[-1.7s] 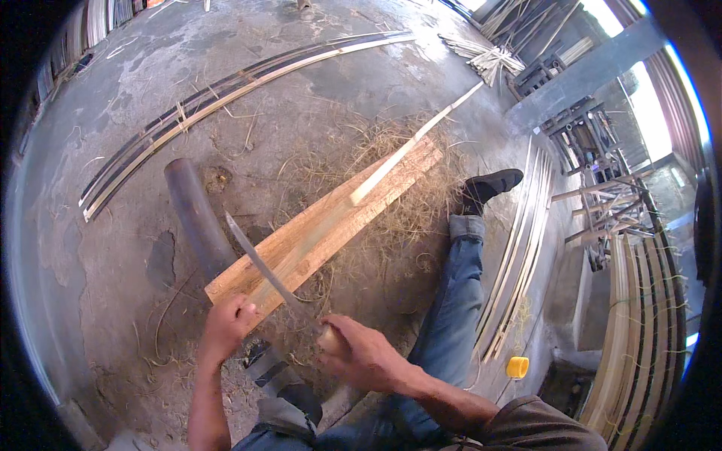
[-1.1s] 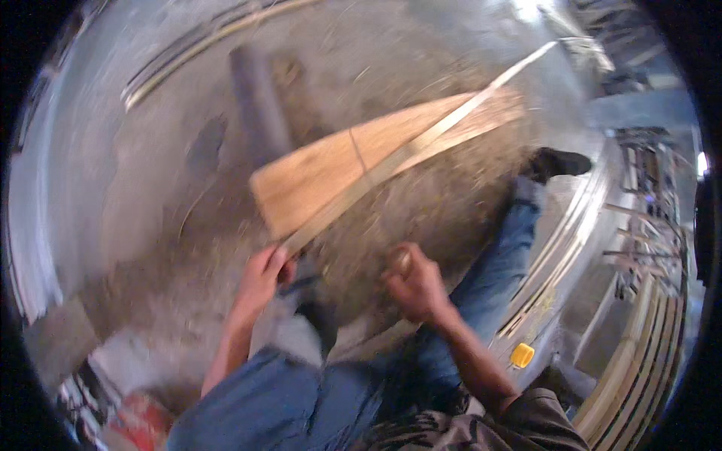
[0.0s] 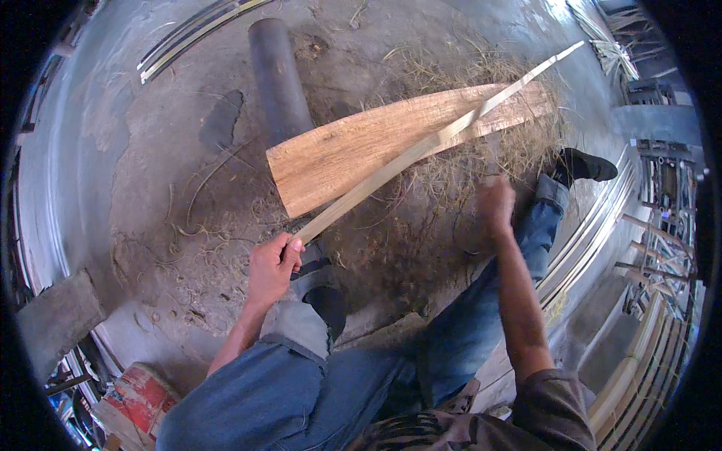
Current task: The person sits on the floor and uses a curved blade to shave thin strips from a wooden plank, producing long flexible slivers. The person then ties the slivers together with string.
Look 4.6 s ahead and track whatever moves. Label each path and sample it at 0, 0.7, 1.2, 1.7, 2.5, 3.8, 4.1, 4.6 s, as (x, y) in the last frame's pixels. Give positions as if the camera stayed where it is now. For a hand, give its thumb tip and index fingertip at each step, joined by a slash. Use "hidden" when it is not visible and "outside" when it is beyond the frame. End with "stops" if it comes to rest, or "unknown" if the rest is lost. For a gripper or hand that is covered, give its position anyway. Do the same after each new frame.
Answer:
long steel knife: (492, 147) (456, 159) (436, 163) (444, 147) (385, 173) (475, 139) (476, 128) (341, 221)
long thin bamboo strip: (429, 144) (432, 137) (421, 138) (413, 133) (408, 143) (421, 135) (410, 135) (406, 142)
left hand: (298, 241)/(298, 253) (280, 239)/(285, 259) (285, 248)/(277, 247) (299, 230)/(293, 238) (294, 254)/(285, 260) (281, 251)/(284, 263) (286, 255)/(277, 252) (274, 266)/(272, 275)
right hand: (484, 185)/(486, 190) (444, 215)/(449, 212) (460, 212)/(466, 204) (462, 199)/(470, 188) (425, 216)/(430, 212) (476, 182)/(477, 183) (461, 187)/(477, 171) (380, 253)/(383, 249)

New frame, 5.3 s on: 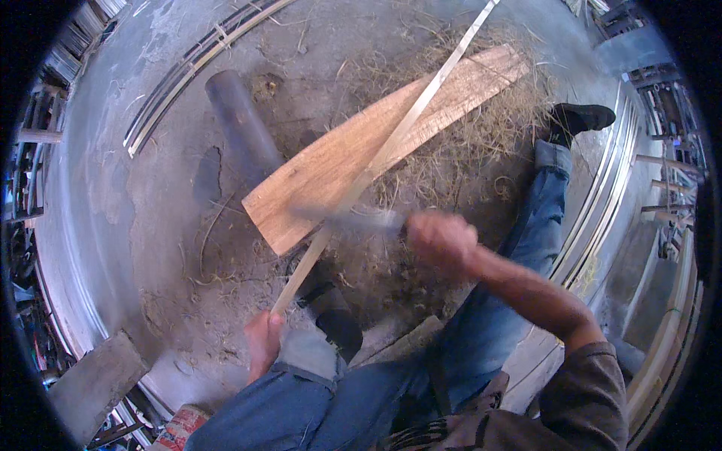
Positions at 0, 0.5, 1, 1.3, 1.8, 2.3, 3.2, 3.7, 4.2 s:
long steel knife: (367, 220) (485, 104) (414, 165) (412, 150) (370, 168) (344, 253) (322, 297) (359, 216) (391, 178)
long thin bamboo strip: (378, 162) (384, 158) (379, 163) (384, 165) (380, 155) (373, 165) (374, 167) (372, 171) (366, 175)
left hand: (276, 312)/(277, 321) (258, 336)/(262, 344) (276, 305)/(284, 322) (277, 305)/(282, 313) (292, 287)/(300, 306) (290, 294)/(291, 315) (295, 294)/(293, 301) (291, 303)/(295, 318) (287, 290)/(292, 308)
right hand: (424, 232)/(426, 229) (501, 141)/(505, 139) (428, 221)/(433, 215) (443, 201)/(445, 198) (412, 208)/(418, 206) (395, 273)/(396, 266) (379, 298)/(378, 289) (414, 244)/(415, 240) (417, 229)/(424, 224)

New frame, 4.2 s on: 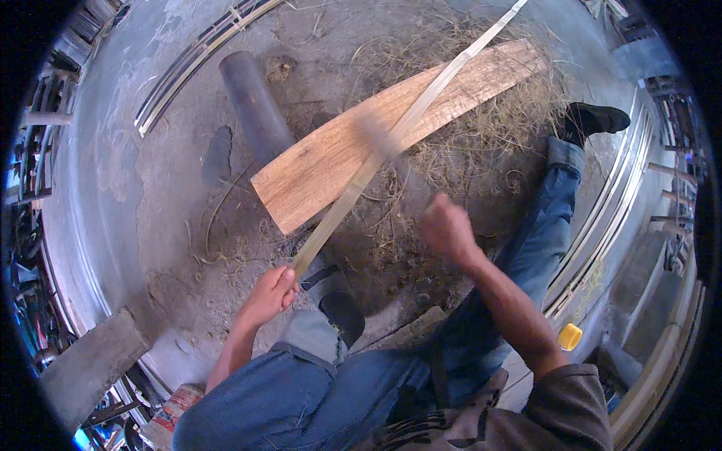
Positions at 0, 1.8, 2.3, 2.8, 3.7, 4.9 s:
long steel knife: (402, 165) (416, 134) (406, 133) (399, 171) (407, 139) (340, 245)
left hand: (291, 271)/(295, 289) (272, 293)/(272, 311) (280, 273)/(289, 294) (269, 289)/(268, 307) (294, 284)/(294, 294) (281, 296)/(287, 307)
right hand: (426, 217)/(433, 212) (437, 207)/(441, 203) (435, 196)/(440, 190) (442, 208)/(447, 201) (448, 200)/(452, 200) (401, 257)/(405, 253)

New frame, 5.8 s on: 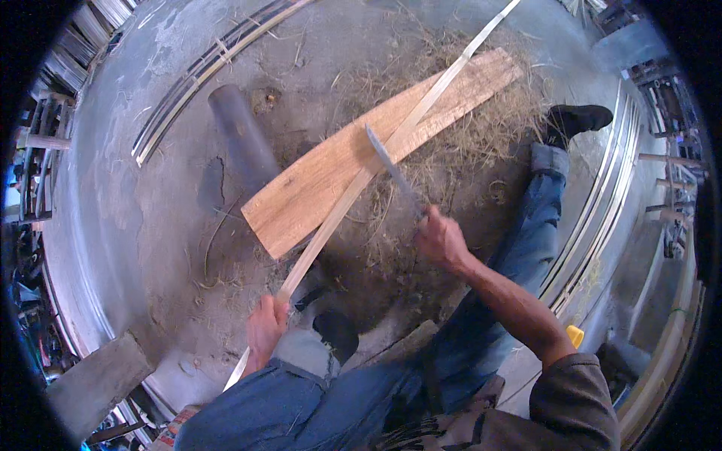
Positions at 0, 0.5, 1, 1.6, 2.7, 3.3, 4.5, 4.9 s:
long steel knife: (398, 178) (468, 118) (392, 146) (396, 160) (419, 159) (494, 109) (325, 258) (388, 176)
long thin bamboo strip: (353, 192) (350, 190) (345, 189) (350, 200) (349, 206) (349, 199) (338, 204) (301, 224)
left hand: (285, 307)/(271, 304) (277, 311)/(263, 308) (278, 304)/(278, 317) (267, 327)/(265, 343) (256, 317)/(258, 334) (243, 326)/(243, 340) (286, 268)/(286, 289) (260, 230)/(251, 231)
right hand: (419, 232)/(425, 225) (457, 173)/(462, 171) (430, 199)/(433, 198) (427, 228)/(431, 230) (435, 218)/(439, 211) (489, 161)/(496, 157) (381, 272)/(384, 264) (424, 227)/(430, 213)

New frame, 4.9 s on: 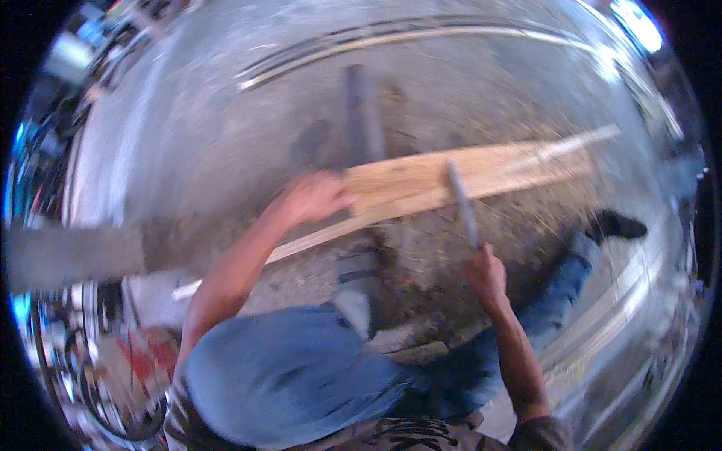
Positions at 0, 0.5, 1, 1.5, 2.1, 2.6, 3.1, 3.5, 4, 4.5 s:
long steel knife: (466, 210) (466, 210) (467, 210) (467, 210) (414, 217) (506, 205) (427, 229) (457, 204) (457, 212) (462, 202)
long thin bamboo strip: (375, 215) (375, 215) (375, 215) (375, 215) (403, 214) (411, 216) (418, 210) (422, 203) (415, 207) (421, 214)
left hand: (361, 195)/(348, 193) (546, 132)/(523, 120) (574, 205)/(556, 192) (427, 132)/(407, 137) (352, 240)/(349, 254) (318, 253)/(306, 268) (332, 252)/(325, 251) (346, 246)/(333, 265) (325, 261)/(314, 275) (329, 259)/(326, 280)
right hand: (475, 264)/(484, 255) (479, 250)/(488, 238) (465, 249)/(474, 236) (465, 261)/(477, 251) (422, 271)/(427, 269) (487, 252)/(493, 248) (479, 259)/(480, 263) (466, 258)/(467, 260) (471, 264)/(474, 264) (472, 253)/(475, 252)

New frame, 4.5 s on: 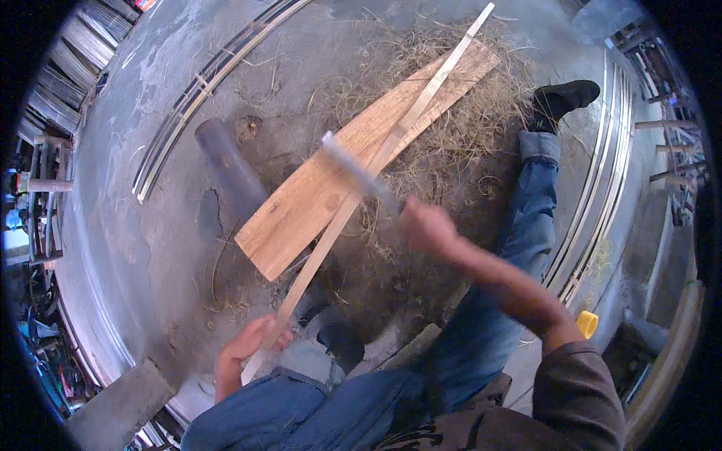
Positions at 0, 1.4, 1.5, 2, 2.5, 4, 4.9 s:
long steel knife: (370, 180) (390, 147) (339, 206) (390, 177) (330, 235) (313, 248) (535, 83)
long thin bamboo strip: (343, 214) (338, 200) (335, 201) (324, 225) (326, 231) (316, 232) (321, 247)
left hand: (274, 317)/(284, 335) (277, 309)/(283, 327) (275, 303)/(282, 324) (255, 333)/(259, 353) (268, 302)/(277, 319) (270, 293)/(269, 304) (266, 309)/(263, 316)
right hand: (410, 223)/(414, 219) (425, 199)/(429, 197) (383, 250)/(384, 248) (428, 220)/(434, 209) (384, 266)/(385, 259) (369, 282)/(370, 276) (522, 122)/(528, 116)

